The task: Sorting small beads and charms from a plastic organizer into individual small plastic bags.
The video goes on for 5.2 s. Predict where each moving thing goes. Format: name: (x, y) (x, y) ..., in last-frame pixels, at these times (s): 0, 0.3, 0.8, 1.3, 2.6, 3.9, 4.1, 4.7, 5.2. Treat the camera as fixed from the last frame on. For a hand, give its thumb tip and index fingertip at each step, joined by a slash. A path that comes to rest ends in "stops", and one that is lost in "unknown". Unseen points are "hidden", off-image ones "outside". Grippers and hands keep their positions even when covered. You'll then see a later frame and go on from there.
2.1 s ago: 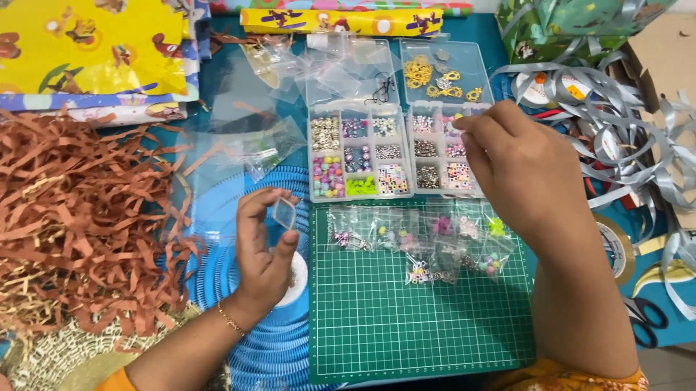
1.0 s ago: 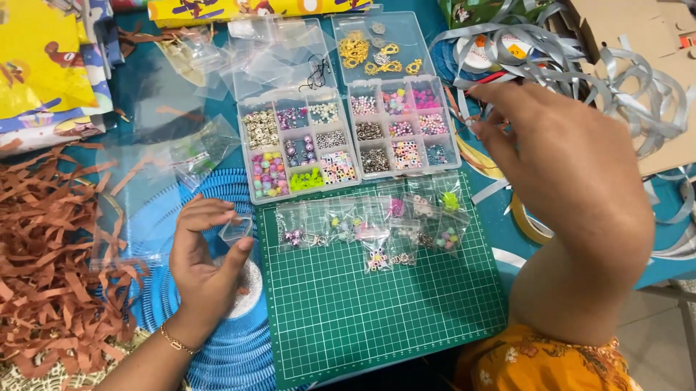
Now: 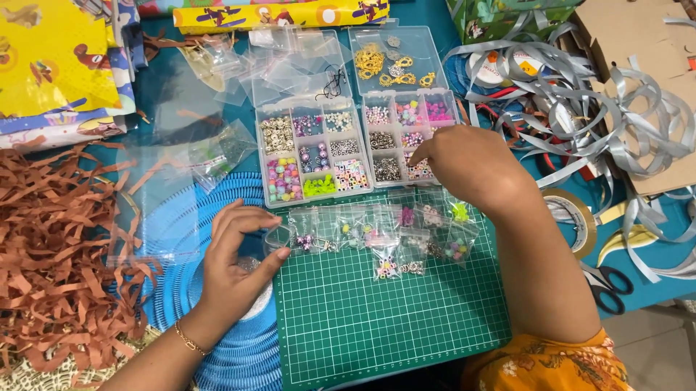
small clear plastic zip bag: (275, 238) (277, 237) (278, 238) (279, 238) (284, 236) (422, 130) stops
left hand: (288, 251)/(276, 225) (290, 251)/(277, 224) (290, 251)/(281, 225) (293, 251)/(282, 224) (291, 257)/(280, 223) (433, 150)/(416, 123) stops
right hand: (447, 153)/(414, 166) (412, 141)/(416, 136) (400, 147)/(414, 157) (410, 135)/(407, 140) (451, 138)/(443, 147) (438, 117)/(426, 110) (425, 116)/(416, 111) (428, 121)/(418, 115) (443, 119)/(421, 112)

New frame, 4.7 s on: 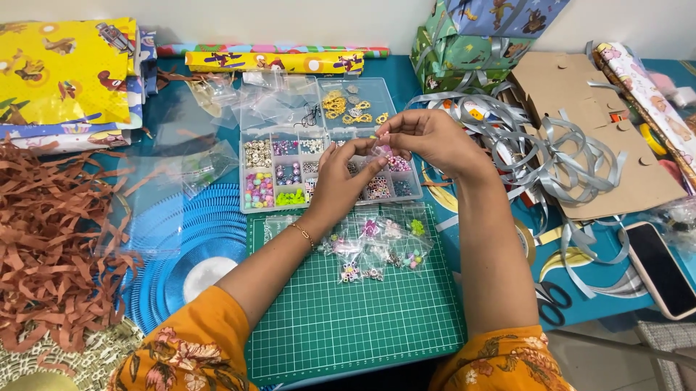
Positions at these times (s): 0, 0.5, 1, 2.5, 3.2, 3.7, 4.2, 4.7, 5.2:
right hand: (384, 142)/(377, 137) (397, 141)/(379, 135) (403, 162)/(400, 153) (406, 147)/(403, 142) (388, 139)/(379, 135) (383, 137)/(378, 134) (386, 136)/(379, 134) (392, 144)/(378, 135) (400, 128)/(389, 120)

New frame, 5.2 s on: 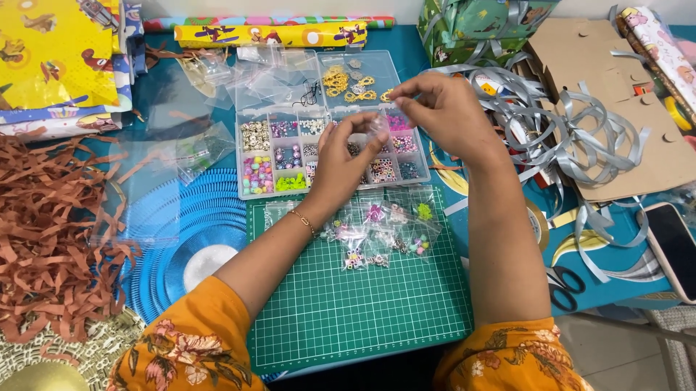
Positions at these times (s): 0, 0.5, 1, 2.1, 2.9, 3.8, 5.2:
small clear plastic zip bag: (377, 125) (331, 101) (334, 105) (371, 118) (370, 118) (373, 120) (408, 121)
left hand: (386, 136)/(374, 117) (341, 108)/(328, 89) (344, 114)/(329, 92) (380, 133)/(369, 108) (377, 132)/(366, 108) (382, 134)/(370, 111) (418, 131)/(407, 119)
right hand: (406, 106)/(395, 96) (410, 133)/(409, 128) (359, 163)/(361, 165) (403, 146)/(407, 145) (401, 139)/(411, 142) (413, 140)/(413, 139) (408, 103)/(408, 111)

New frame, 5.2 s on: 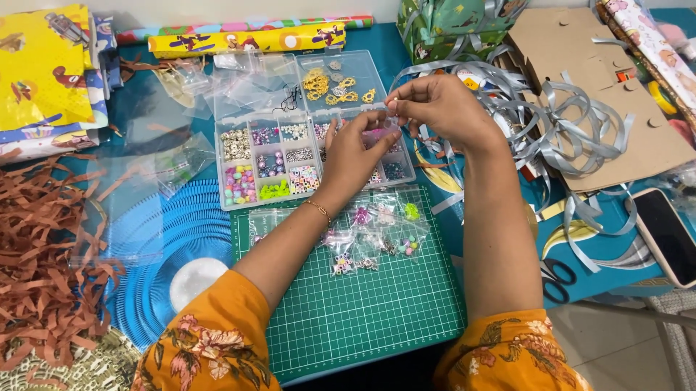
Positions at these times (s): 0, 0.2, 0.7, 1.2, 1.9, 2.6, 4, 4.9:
small clear plastic zip bag: (389, 122) (390, 122) (394, 123) (358, 85) (354, 88) (374, 106) (380, 107) (370, 98)
left hand: (400, 131)/(388, 119) (399, 136)/(387, 117) (401, 137)/(390, 120) (368, 98)/(357, 77) (361, 97)/(349, 77) (381, 117)/(373, 99) (384, 116)/(383, 100) (363, 100)/(376, 86)
right hand: (387, 104)/(388, 112) (396, 109)/(389, 105) (409, 106)/(391, 110) (406, 97)/(396, 97) (392, 138)/(391, 144) (391, 94)/(393, 98) (403, 90)/(392, 88) (393, 99)/(394, 85)

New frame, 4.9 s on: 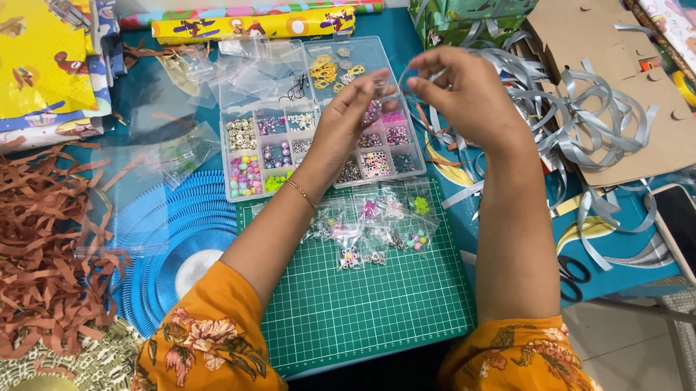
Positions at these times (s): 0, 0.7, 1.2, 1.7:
small clear plastic zip bag: (382, 87) (387, 97) (377, 92) (388, 100)
left hand: (374, 89)/(388, 74) (396, 111)/(381, 81) (383, 102)/(374, 76) (395, 111)/(389, 91)
right hand: (406, 88)/(407, 73) (390, 137)/(400, 134) (401, 130)/(403, 137) (403, 82)/(404, 90)

